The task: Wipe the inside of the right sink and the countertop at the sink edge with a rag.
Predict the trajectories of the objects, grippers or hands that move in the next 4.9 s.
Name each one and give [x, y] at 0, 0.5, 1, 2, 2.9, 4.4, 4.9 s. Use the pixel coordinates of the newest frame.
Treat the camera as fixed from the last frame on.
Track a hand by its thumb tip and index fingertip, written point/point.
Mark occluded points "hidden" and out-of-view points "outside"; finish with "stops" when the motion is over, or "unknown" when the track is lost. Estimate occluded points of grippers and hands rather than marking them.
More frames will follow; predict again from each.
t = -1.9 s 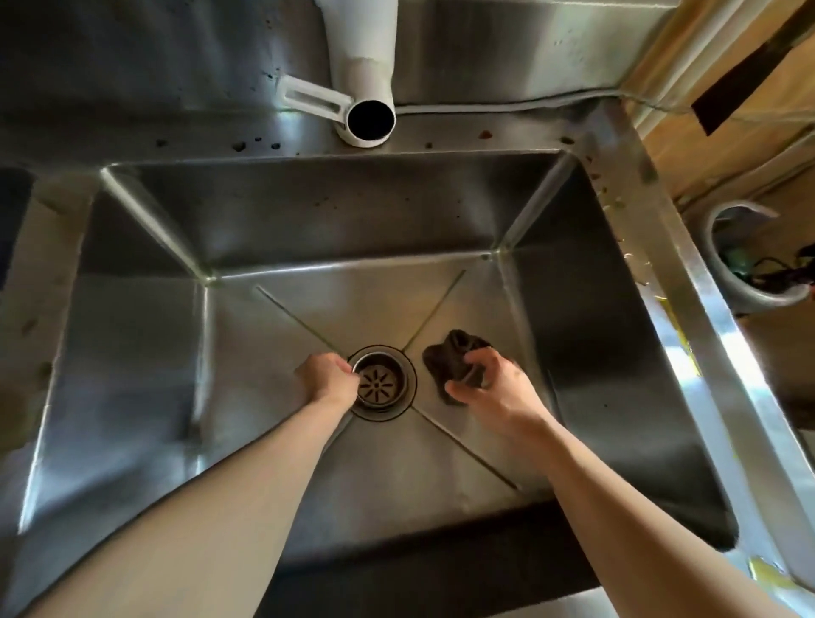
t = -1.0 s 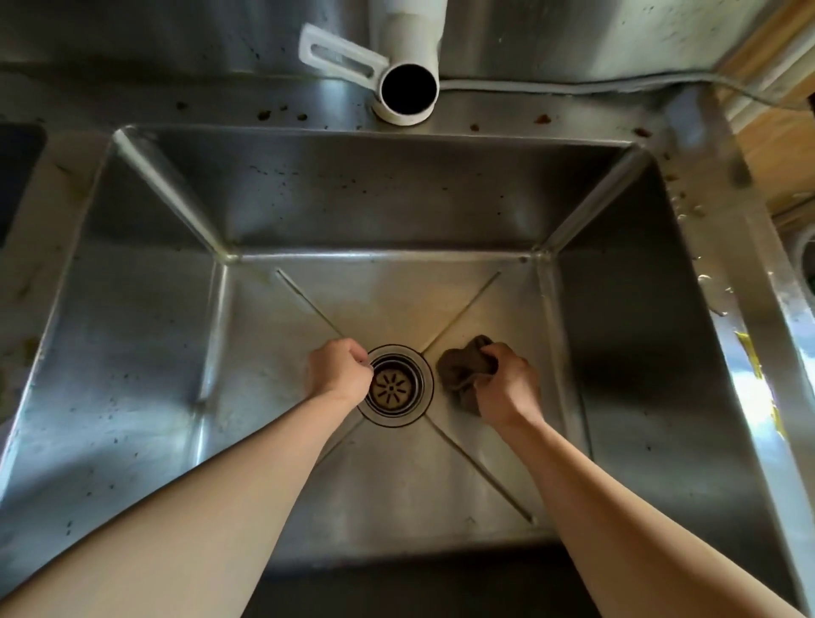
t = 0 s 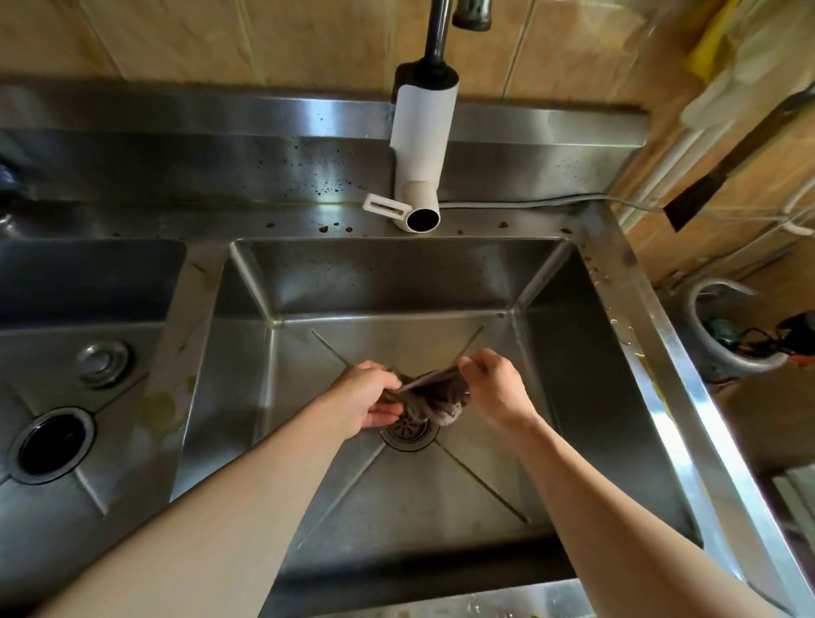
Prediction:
gray-brown rag: [433, 395] [446, 379] [451, 375] [417, 405] [409, 410] [417, 414] [414, 418]
left hand: [394, 385]/[393, 377] [392, 378]/[392, 399] [420, 402]/[430, 406] [415, 366]/[430, 396] [396, 399]/[392, 412] [401, 374]/[408, 392] [401, 385]/[408, 398]
right hand: [462, 358]/[465, 377] [466, 296]/[467, 313] [484, 335]/[500, 299] [409, 367]/[413, 381] [404, 388]/[399, 400] [410, 386]/[400, 406] [408, 399]/[399, 408]

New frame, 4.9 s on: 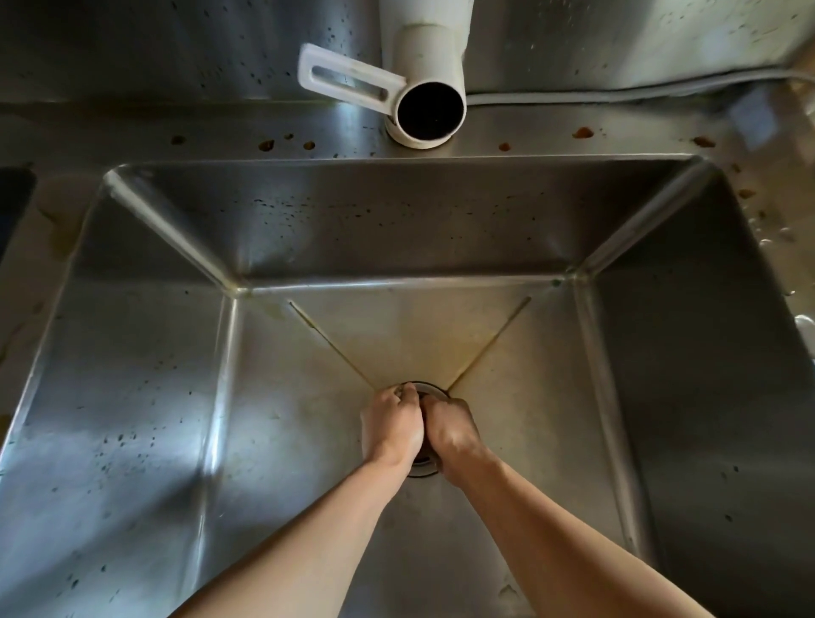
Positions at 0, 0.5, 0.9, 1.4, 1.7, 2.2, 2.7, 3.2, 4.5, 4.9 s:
gray-brown rag: [424, 431] [421, 422] [416, 422] [429, 440] [431, 437] [432, 435] [424, 428] [395, 415] outside hidden
left hand: [406, 384]/[417, 402] [407, 380]/[419, 403] [430, 404]/[411, 431] [407, 384]/[412, 414] [416, 379]/[413, 413] [423, 384]/[419, 412] [408, 377]/[410, 403] [350, 373]/[357, 397] [314, 438]/[359, 321] unknown
right hand: [416, 401]/[405, 412] [424, 373]/[417, 388] [392, 394]/[409, 404] [416, 398]/[407, 412] unknown

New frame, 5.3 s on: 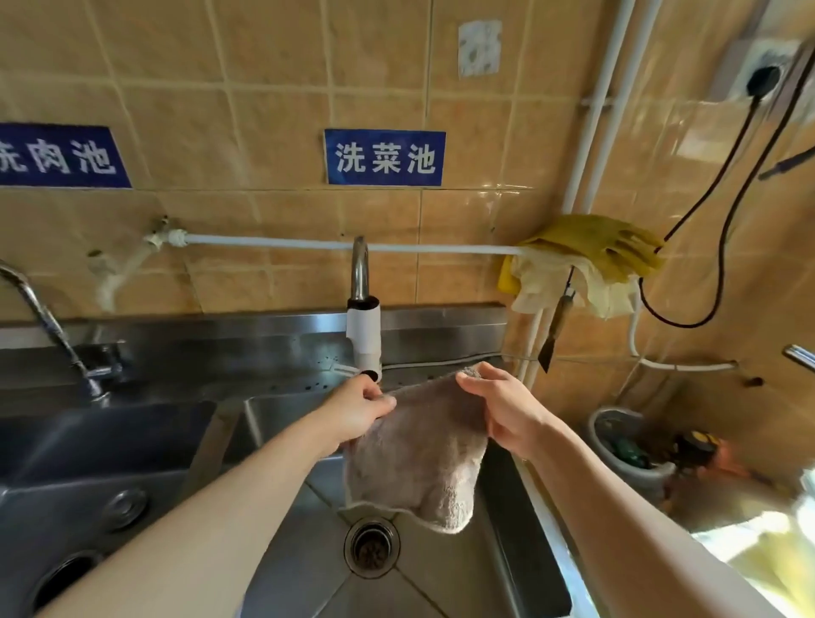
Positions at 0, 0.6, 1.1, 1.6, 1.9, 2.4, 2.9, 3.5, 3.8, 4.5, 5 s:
gray-brown rag: [418, 449] [410, 427] [392, 377] [370, 343] [364, 358] [378, 380] [382, 386] [388, 402] [426, 423] [398, 364] [429, 375]
left hand: [395, 395]/[383, 402] [399, 373]/[385, 377] [405, 317]/[426, 288] [373, 288]/[398, 259] [356, 285]/[378, 255] [283, 318]/[292, 307] [334, 357]/[320, 371] [382, 375]/[391, 368] [411, 397]/[417, 384] [382, 363]/[386, 349] [407, 376]/[409, 363]
right hand: [449, 377]/[460, 380] [457, 371]/[465, 375] [420, 436]/[417, 396] [381, 399]/[383, 393] [371, 405]/[373, 391] [459, 390]/[446, 361] [448, 350]/[445, 354] [425, 389]/[431, 374] [431, 408]/[444, 400] [393, 385]/[394, 359] [424, 384]/[428, 363]

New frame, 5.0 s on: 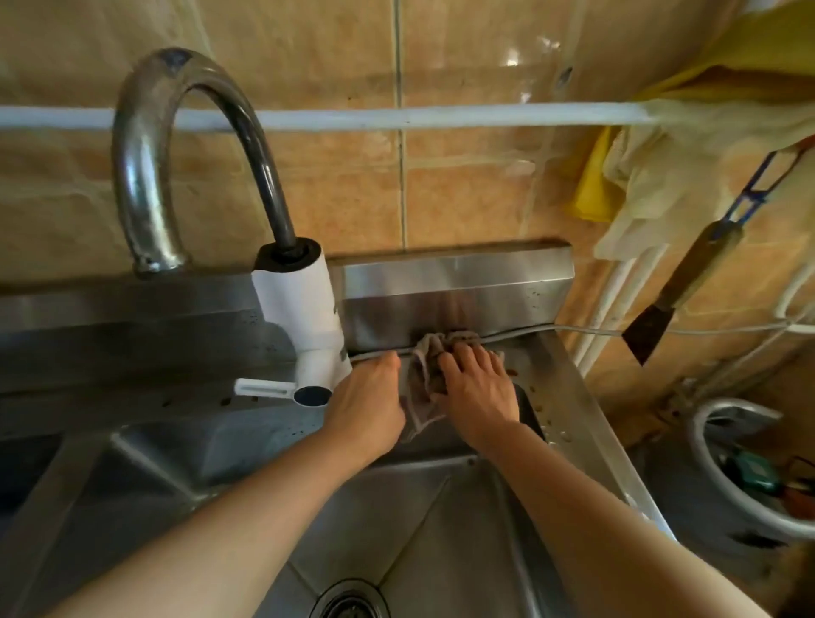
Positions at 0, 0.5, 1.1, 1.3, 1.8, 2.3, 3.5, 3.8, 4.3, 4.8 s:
gray-brown rag: [436, 372] [494, 366] [505, 354] [546, 299] [489, 309] [531, 292] [391, 316] [369, 331] [389, 347] [405, 337]
left hand: [391, 390]/[397, 362] [376, 412]/[381, 379] [387, 398]/[392, 382] [386, 401]/[391, 387] [384, 398]/[391, 385] [387, 408]/[390, 381] [347, 456]/[367, 380] [346, 459]/[366, 383] [346, 464]/[364, 385] [352, 465]/[367, 383]
right hand: [426, 389]/[434, 350] [466, 389]/[478, 343] [514, 355]/[517, 335] [562, 311]/[580, 289] [481, 327]/[524, 295] [546, 296]/[555, 267] [390, 338]/[363, 300] [371, 336]/[372, 313] [399, 364]/[390, 349] [411, 333]/[418, 316]

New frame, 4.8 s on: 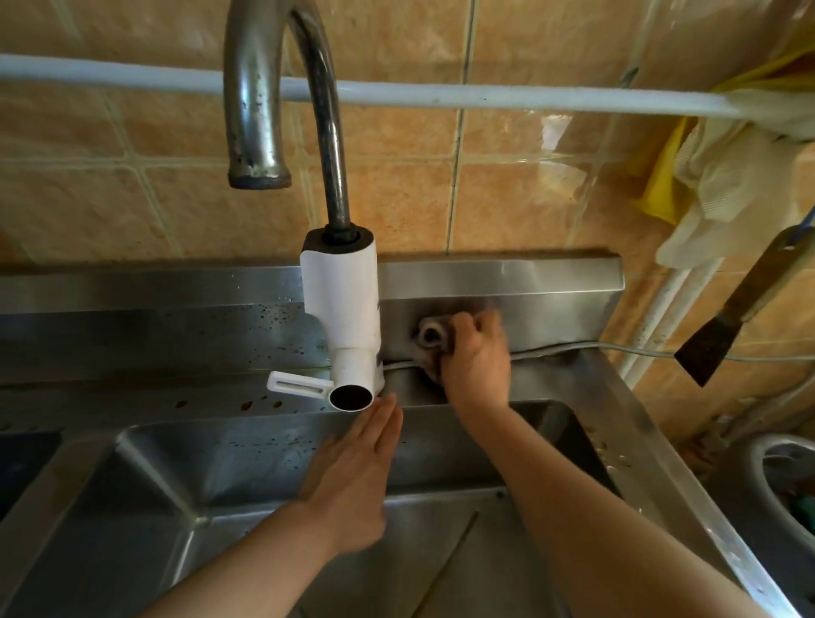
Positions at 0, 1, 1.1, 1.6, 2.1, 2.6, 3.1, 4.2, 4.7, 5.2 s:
gray-brown rag: [439, 345] [386, 342] [390, 390] [396, 387] [429, 342] [502, 352] [454, 374] [538, 374] [601, 437] [580, 384]
left hand: [380, 484]/[399, 391] [326, 517]/[354, 424] [330, 523]/[360, 429] [368, 500]/[388, 411] [376, 506]/[396, 401] [384, 501]/[397, 398] [336, 542]/[359, 444] [449, 446]/[456, 372] [455, 447]/[456, 383] [488, 446]/[505, 371]
right hand: [447, 341]/[454, 323] [404, 335]/[390, 327] [401, 374]/[395, 375] [401, 375]/[400, 365] [455, 336]/[440, 333] [526, 352]/[532, 330] [450, 378]/[461, 358] [510, 379]/[526, 361] [579, 491]/[611, 431] [542, 404]/[567, 346]

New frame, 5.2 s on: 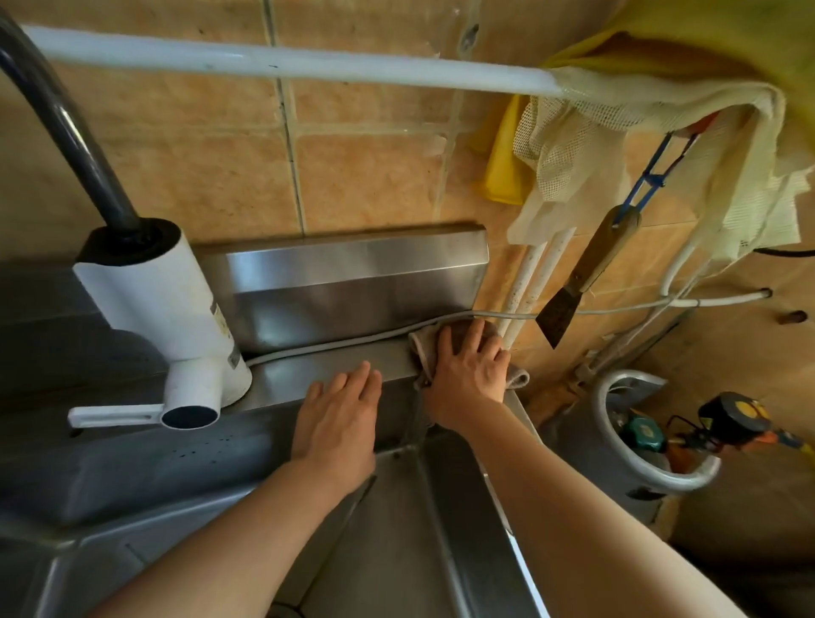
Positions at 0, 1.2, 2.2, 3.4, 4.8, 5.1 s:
gray-brown rag: [456, 354] [550, 525] outside outside outside outside
left hand: [366, 431]/[380, 354] [454, 510]/[503, 458] outside unknown
right hand: [422, 378]/[445, 318] [497, 552]/[526, 461] outside outside outside outside

